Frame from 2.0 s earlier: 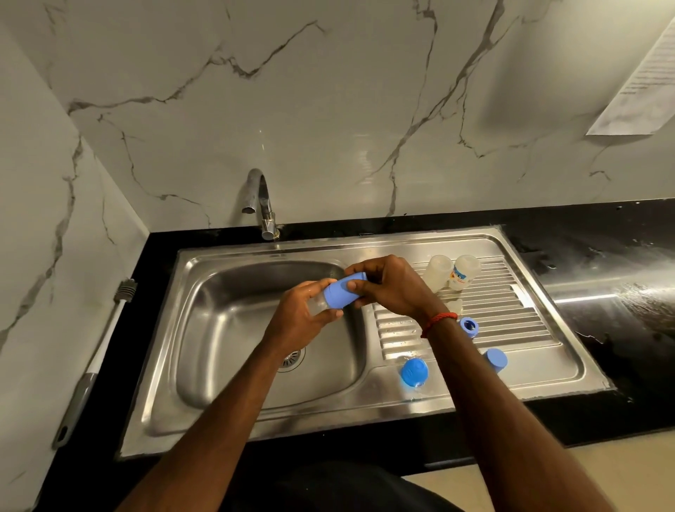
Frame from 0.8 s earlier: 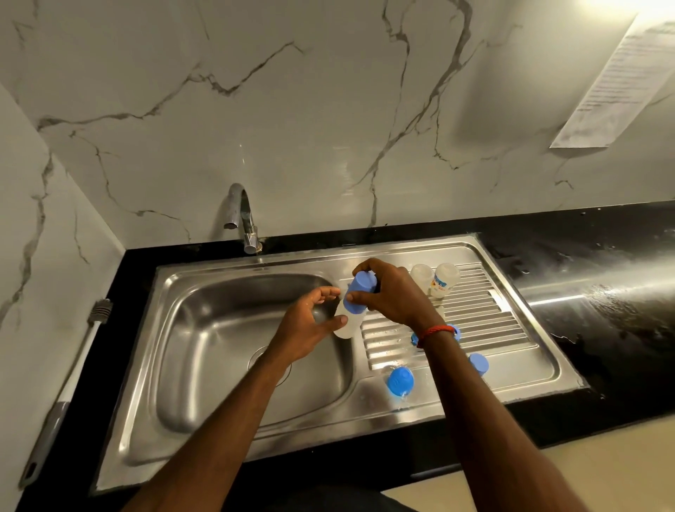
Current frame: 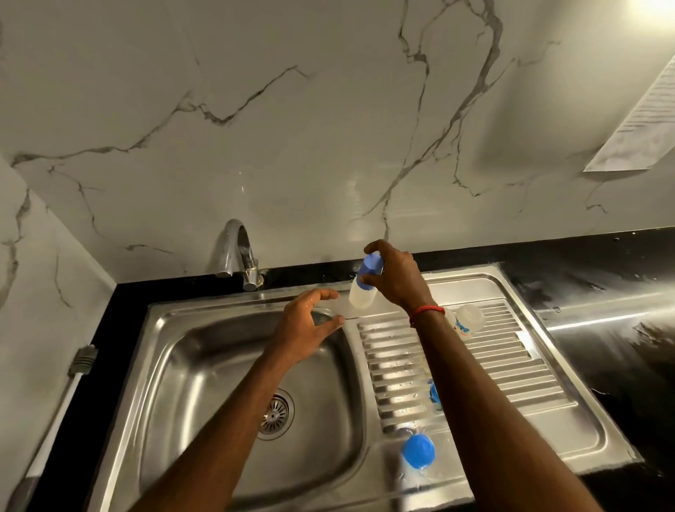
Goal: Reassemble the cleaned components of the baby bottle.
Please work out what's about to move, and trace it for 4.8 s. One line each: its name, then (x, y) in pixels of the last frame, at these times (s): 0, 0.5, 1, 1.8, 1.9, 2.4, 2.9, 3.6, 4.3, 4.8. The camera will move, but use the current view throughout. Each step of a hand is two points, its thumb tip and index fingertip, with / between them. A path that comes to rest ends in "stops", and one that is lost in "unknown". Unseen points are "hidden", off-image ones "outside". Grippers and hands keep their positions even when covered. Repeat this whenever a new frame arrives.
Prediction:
assembled baby bottle with periwinkle cap: (366, 281) (357, 257) (353, 246) stops
clear baby bottle body: (440, 327) (440, 327) (440, 327) (440, 327) (440, 327) (440, 327) (419, 320) (370, 326) (376, 379) (389, 375)
left hand: (343, 318)/(337, 294) (338, 300)/(334, 280) (336, 298)/(333, 278) (378, 320)/(379, 298) (383, 328)/(382, 306) (377, 327)/(377, 307) (383, 330)/(382, 312) (344, 301)/(347, 315) (388, 341)/(377, 330) (405, 347)/(399, 331)
right hand: (362, 280)/(369, 252) (355, 254)/(357, 233) (350, 243)/(359, 216) (434, 293)/(426, 286) (441, 304)/(434, 294) (432, 305)/(415, 298) (412, 322)/(413, 295) (371, 338)/(389, 321) (395, 377)/(405, 374) (460, 357)/(464, 345)

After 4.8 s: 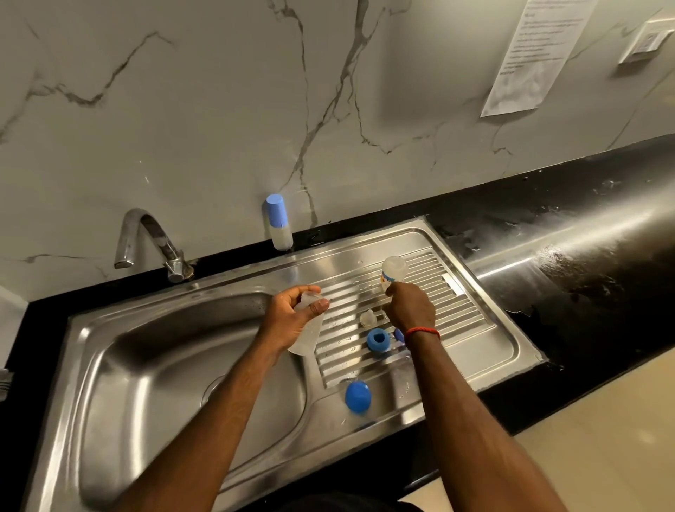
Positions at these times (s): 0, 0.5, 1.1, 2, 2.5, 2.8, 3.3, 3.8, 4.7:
clear baby bottle body: (307, 329) (312, 322) (307, 329) (295, 327) (292, 329) (287, 330) (258, 355) (227, 366) (189, 379)
periwinkle screw ring: (400, 336) (400, 336) (400, 336) (408, 338) (382, 291) (330, 270) (285, 292) (247, 300) (198, 313)
clear silicone nipple: (388, 305) (387, 299) (337, 291) (319, 287) (316, 286) (309, 278) (274, 296) (256, 300) (218, 310)
left hand: (325, 302)/(320, 289) (326, 291)/(330, 297) (329, 286)/(328, 292) (311, 288)/(311, 293) (309, 288)/(309, 292) (302, 281)/(303, 282) (272, 296)/(280, 295) (242, 297)/(247, 292) (208, 319)/(208, 298)
right hand: (389, 305)/(392, 293) (390, 290)/(398, 285) (347, 285)/(345, 285) (400, 335)/(396, 317) (379, 298)/(377, 281) (332, 284)/(327, 258) (288, 306)/(291, 277) (258, 296)/(261, 283) (224, 300)/(230, 302)

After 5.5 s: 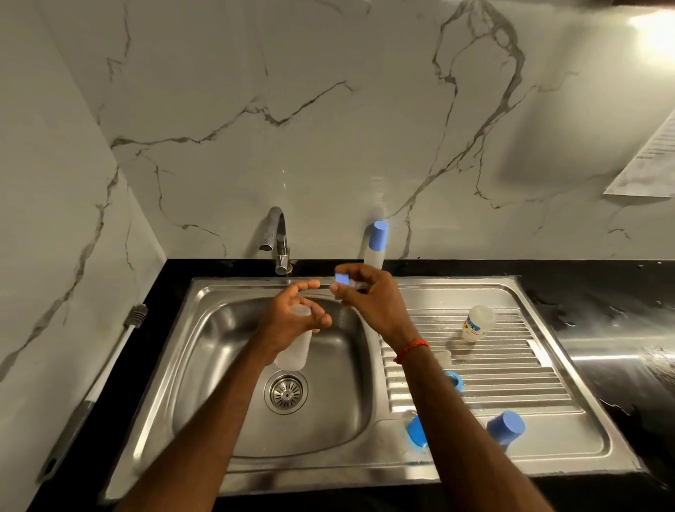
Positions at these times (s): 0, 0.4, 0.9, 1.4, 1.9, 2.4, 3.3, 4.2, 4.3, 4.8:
clear baby bottle body: (294, 342) (294, 344) (293, 324) (300, 320) (298, 320) (300, 325) (301, 321) (301, 319) (304, 320) (307, 314)
periwinkle screw ring: (343, 279) (355, 305) (341, 306) (326, 307) (321, 314) (321, 325) (324, 315) (325, 311) (327, 311) (328, 305)
clear silicone nipple: (356, 284) (355, 294) (354, 305) (343, 302) (337, 308) (338, 308) (340, 309) (340, 308) (342, 308) (343, 299)
left hand: (333, 321)/(319, 284) (298, 337)/(299, 303) (310, 329)/(298, 304) (316, 339)/(308, 303) (318, 338)/(311, 305) (320, 343)/(314, 312) (324, 337)/(316, 305) (326, 338)/(317, 302) (325, 338)/(317, 302) (329, 332)/(321, 300)
right hand: (333, 289)/(337, 276) (346, 317)/(350, 305) (338, 319)/(337, 294) (327, 320)/(320, 295) (322, 323)/(315, 301) (314, 308)/(331, 324) (318, 332)/(314, 302) (319, 322)/(320, 300) (320, 320)/(323, 305) (326, 315)/(334, 283)

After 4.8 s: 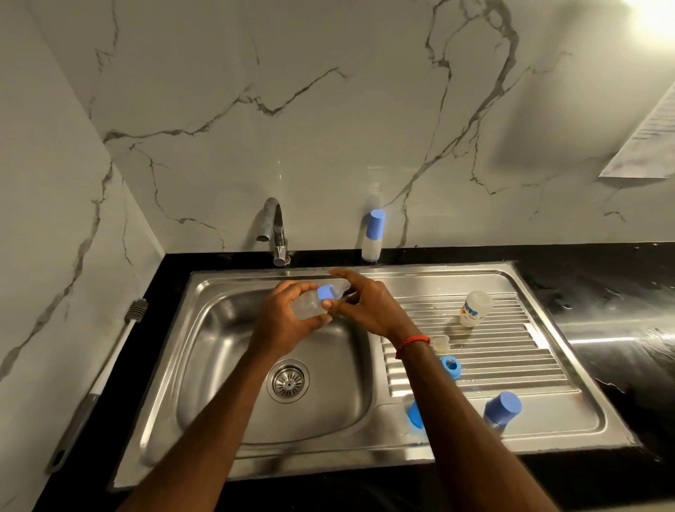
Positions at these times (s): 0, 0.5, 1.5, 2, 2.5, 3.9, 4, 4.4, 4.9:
clear baby bottle body: (306, 303) (338, 327) (386, 358) (384, 346) (356, 328) (318, 312) (318, 308) (329, 300) (363, 282)
periwinkle screw ring: (326, 293) (360, 321) (412, 354) (411, 343) (380, 326) hidden hidden hidden hidden
periwinkle bottle cap: (503, 409) (503, 409) (501, 416) (470, 340) (409, 321) (349, 302) (351, 296) (358, 280) (375, 256)
clear silicone nipple: (341, 287) (371, 317) (426, 347) (426, 339) hidden hidden hidden hidden hidden
left hand: (328, 320)/(319, 289) (361, 344)/(355, 312) (408, 378)/(406, 343) (409, 367)/(404, 331) (376, 346)/(372, 312) (344, 322)/(334, 291) (345, 317)/(333, 287) (351, 302)/(336, 277) (360, 286)/(354, 258)
right hand: (324, 303)/(332, 272) (394, 304)/(397, 296) (487, 406)/(488, 384) (481, 340)/(471, 328) (420, 324)/(411, 304) (359, 289)/(357, 285) (355, 291)/(356, 276) (352, 282)/(360, 268) (368, 267)/(375, 248)

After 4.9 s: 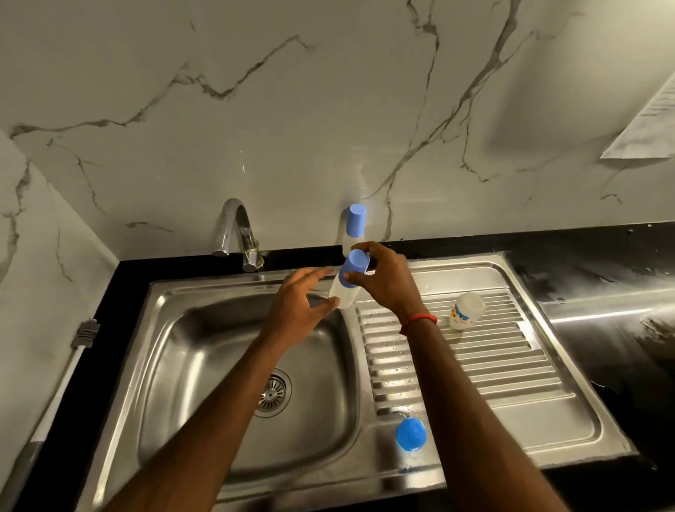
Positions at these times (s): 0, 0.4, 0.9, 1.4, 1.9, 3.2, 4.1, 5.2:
clear baby bottle body: (343, 292) (372, 264) (372, 246) stops
periwinkle bottle cap: (354, 267) (380, 238) (377, 219) stops
bright blue screw ring: (439, 380) (439, 380) (439, 380) (439, 380) (439, 380) (439, 380) (439, 380) (432, 336)
clear silicone nipple: (435, 359) (435, 359) (435, 359) (435, 359) (435, 359) (435, 359) (454, 341) (451, 337)
left hand: (338, 301)/(331, 268) (352, 277)/(346, 243) (353, 262)/(347, 227) (352, 262)/(346, 228) (354, 266)/(347, 229) (413, 369)/(412, 326) (434, 372)/(434, 340) (432, 346)/(434, 323)
right hand: (346, 278)/(354, 256) (368, 246)/(382, 225) (372, 227)/(379, 205) (373, 229)/(393, 195) (370, 240)/(387, 212) (441, 366)/(451, 351) (453, 336)/(456, 334) (443, 329)/(444, 324)

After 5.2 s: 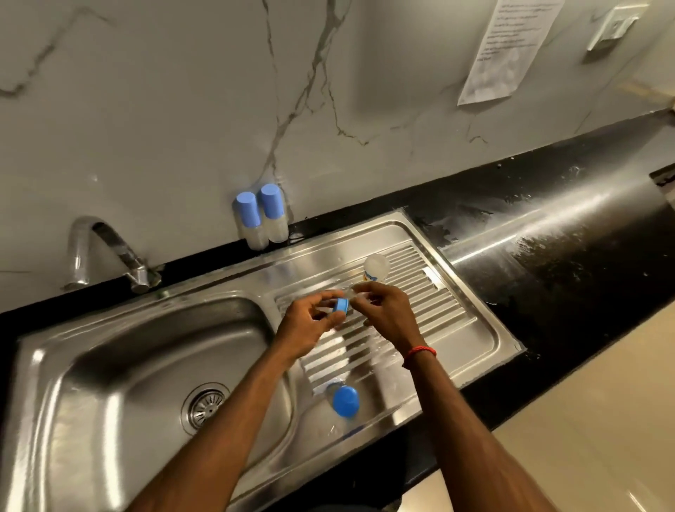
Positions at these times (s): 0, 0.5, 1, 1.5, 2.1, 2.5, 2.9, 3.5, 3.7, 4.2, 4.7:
bright blue screw ring: (341, 306) (277, 305) (278, 312) (273, 315) (263, 311) (251, 325) (263, 319) (271, 304) (205, 308) (274, 298) (277, 298)
clear silicone nipple: (355, 302) (287, 303) (279, 312) (272, 317) (262, 314) (251, 326) (263, 320) (261, 313) (260, 310) (259, 304) (262, 300)
left hand: (343, 315)/(342, 293) (267, 302)/(277, 294) (267, 317)/(275, 308) (257, 312)/(266, 314) (254, 321)/(262, 310) (247, 316)/(256, 306) (245, 309)/(264, 301) (259, 292)/(264, 303) (189, 295)/(193, 304) (259, 288)/(256, 298) (252, 281)/(250, 292)
right hand: (350, 296)/(351, 291) (279, 312)/(285, 295) (264, 338)/(267, 295) (252, 340)/(257, 305) (246, 336)/(256, 294) (247, 326)/(250, 303) (251, 323)/(256, 307) (255, 339)/(255, 301) (310, 280)/(314, 274) (263, 316)/(261, 292) (269, 314)/(267, 285)

